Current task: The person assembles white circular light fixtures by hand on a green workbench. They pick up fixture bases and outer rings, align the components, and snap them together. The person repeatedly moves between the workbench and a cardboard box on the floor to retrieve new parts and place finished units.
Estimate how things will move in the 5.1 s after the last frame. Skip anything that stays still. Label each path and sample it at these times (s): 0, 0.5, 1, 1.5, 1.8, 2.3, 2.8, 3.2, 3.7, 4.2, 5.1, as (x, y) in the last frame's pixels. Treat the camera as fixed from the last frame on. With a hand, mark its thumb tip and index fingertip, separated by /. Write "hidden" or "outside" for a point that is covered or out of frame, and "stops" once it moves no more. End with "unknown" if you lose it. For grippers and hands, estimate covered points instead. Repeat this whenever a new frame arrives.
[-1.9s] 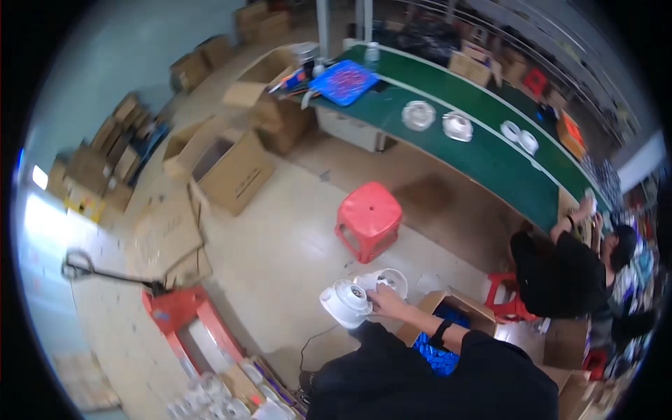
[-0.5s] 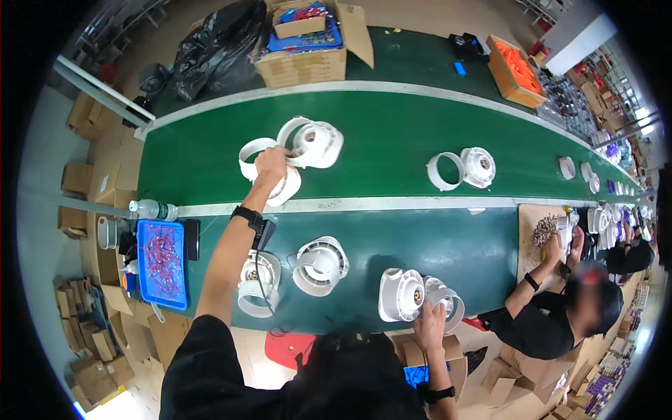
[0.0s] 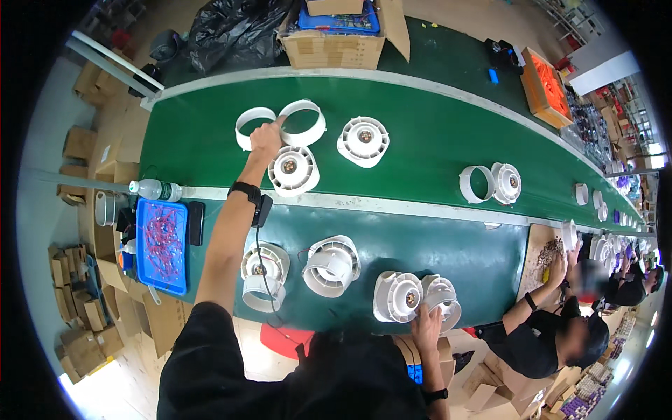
white fixture base: (293, 171) (299, 171) (236, 160) (234, 150) (229, 142) (245, 168) stops
white plastic outer ring: (256, 128) (258, 151) (200, 167) (185, 159) stops
pair of white light fixtures: (417, 298) (425, 281) (426, 278) (427, 281) (425, 280) (426, 277) (420, 276) stops
white plastic outer ring: (405, 297) hidden hidden hidden hidden hidden hidden (354, 388) (354, 388) (350, 389) (399, 372)
left hand: (273, 135)/(283, 115) (279, 179)/(282, 175) (231, 183)/(230, 177) (218, 161)/(213, 143) (230, 164)/(238, 152) (302, 236)/(309, 232) (390, 295)/(394, 293) (368, 342)/(369, 342) (365, 377)/(362, 376) (341, 345)/(338, 342) (378, 375)/(380, 368)
right hand: (416, 321)/(421, 311) (423, 298)/(426, 291) (424, 297)/(429, 287) (424, 299)/(429, 286) (420, 299)/(424, 285) (432, 297)/(441, 286) (422, 353)/(426, 345) (324, 413)/(326, 409) (311, 381)/(311, 379) (342, 381)/(343, 380) outside

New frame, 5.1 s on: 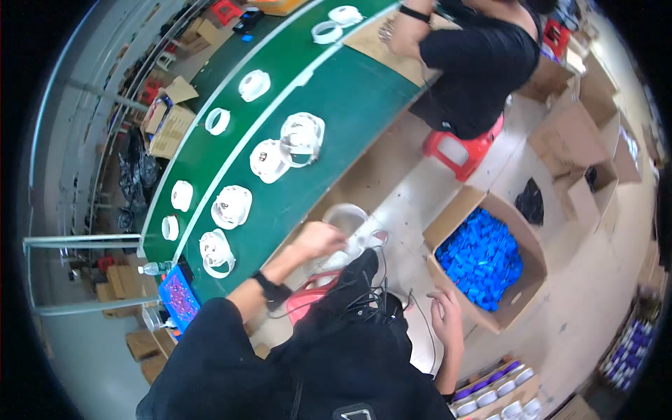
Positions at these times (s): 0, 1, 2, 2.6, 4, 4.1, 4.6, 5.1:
left hand: (342, 248)/(341, 242) (452, 252)/(450, 250) (491, 406)/(490, 403) outside/(473, 416) outside/(476, 418) outside/(476, 419) outside (513, 415)/(516, 411)
right hand: (437, 301)/(434, 294) (380, 379)/(380, 374) outside outside outside stops

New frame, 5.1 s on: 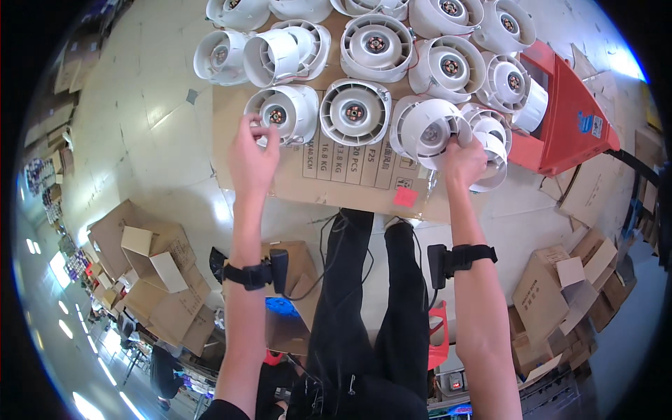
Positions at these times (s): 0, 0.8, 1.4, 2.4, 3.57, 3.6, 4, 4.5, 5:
white fixture base: (284, 113) (281, 113) (250, 155) hidden outside outside (419, 419) stops
white plastic outer ring: (274, 115) (276, 114) (242, 161) hidden outside outside (422, 417) (426, 419) outside
white fixture base: (355, 111) (351, 114) (297, 197) hidden outside outside outside outside outside
white plastic outer ring: (354, 113) (342, 114) (281, 195) hidden (402, 419) (404, 418) (412, 407) (416, 409) (407, 409)
pair of white light fixtures: (452, 138) (449, 134) (451, 232) (339, 367) (318, 407) (319, 408) (320, 409) (322, 405) (320, 402)
left hand: (276, 125)/(265, 122) (307, 118)/(301, 117) (264, 179)/(251, 176) (446, 279)/(456, 269) outside outside (415, 414)/(419, 413) (418, 416)/(422, 415) outside/(415, 417)
right hand: (456, 139)/(461, 135) (452, 136)/(457, 140) (458, 234)/(458, 225) (340, 369)/(336, 368) (312, 409)/(310, 407) (313, 410)/(311, 408) (317, 411)/(314, 409) (319, 408)/(317, 405) (318, 405)/(314, 401)

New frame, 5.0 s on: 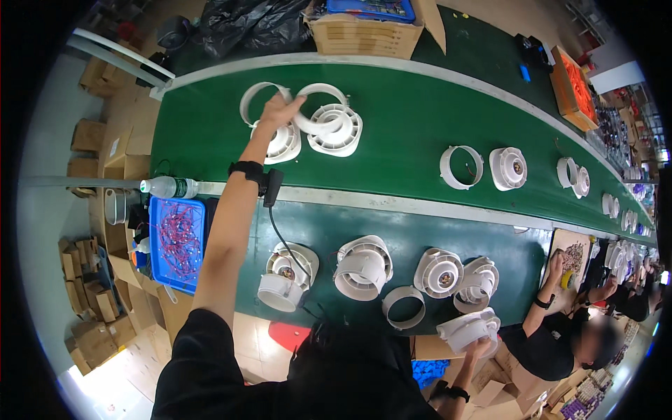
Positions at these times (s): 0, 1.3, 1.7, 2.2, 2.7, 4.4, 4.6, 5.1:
white fixture base: (278, 142) (278, 142) (226, 147) (241, 147) stops
white plastic outer ring: (265, 105) (170, 132) (199, 159) stops
white plastic outer ring: (320, 108) (392, 100) (392, 100) (403, 102) (309, 106) (344, 134) stops
pair of white light fixtures: (469, 332) (472, 333) (469, 335) (463, 334) (463, 332) (278, 208) (271, 213) (265, 227)
left hand: (306, 97)/(289, 104) (180, 139)/(174, 135) (228, 158)/(228, 128) (384, 111)/(402, 103) (305, 130)/(308, 121) (236, 274)/(218, 258) (237, 250)/(223, 231) (227, 245)/(223, 238)
right hand: (477, 331)/(482, 326) (481, 328)/(483, 322) (485, 332)/(486, 327) (483, 331)/(476, 327) (472, 331)/(473, 329) (268, 206)/(276, 194) (255, 221)/(267, 201) (256, 241)/(256, 231)

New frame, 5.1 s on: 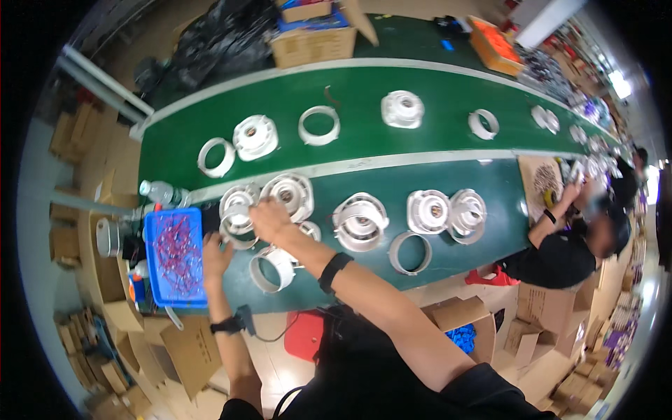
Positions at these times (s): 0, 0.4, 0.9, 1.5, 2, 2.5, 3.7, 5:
left hand: (229, 244)/(224, 238) (302, 287)/(296, 288) (472, 333)/(469, 329) (440, 378)/(440, 374) outside outside outside outside
right hand: (259, 223)/(257, 216) (434, 302)/(435, 305) outside/(341, 417) (329, 400)/(332, 395) outside outside stops

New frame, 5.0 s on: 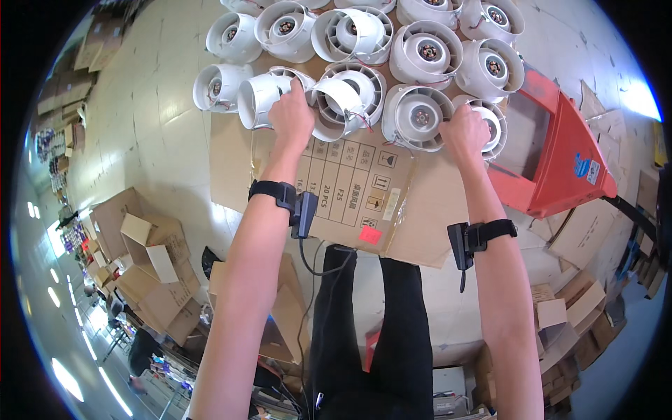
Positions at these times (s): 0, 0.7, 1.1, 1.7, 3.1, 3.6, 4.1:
pair of white light fixtures: (444, 123) (442, 123) (442, 122) (439, 146) (376, 304) (303, 358) (236, 389)
pair of white light fixtures: (313, 99) (311, 110) (314, 106) (312, 136) (245, 336) (275, 402) outside
left hand: (306, 106)/(298, 91) (299, 123)/(295, 123) (322, 101)/(311, 98) (318, 137)/(320, 140) (253, 352)/(246, 347) (282, 409)/(274, 404) outside
right hand: (451, 125)/(457, 121) (454, 122)/(466, 118) (456, 121)/(467, 117) (456, 143)/(467, 141) (416, 282)/(411, 266) (317, 357)/(318, 351) (230, 383)/(226, 376)

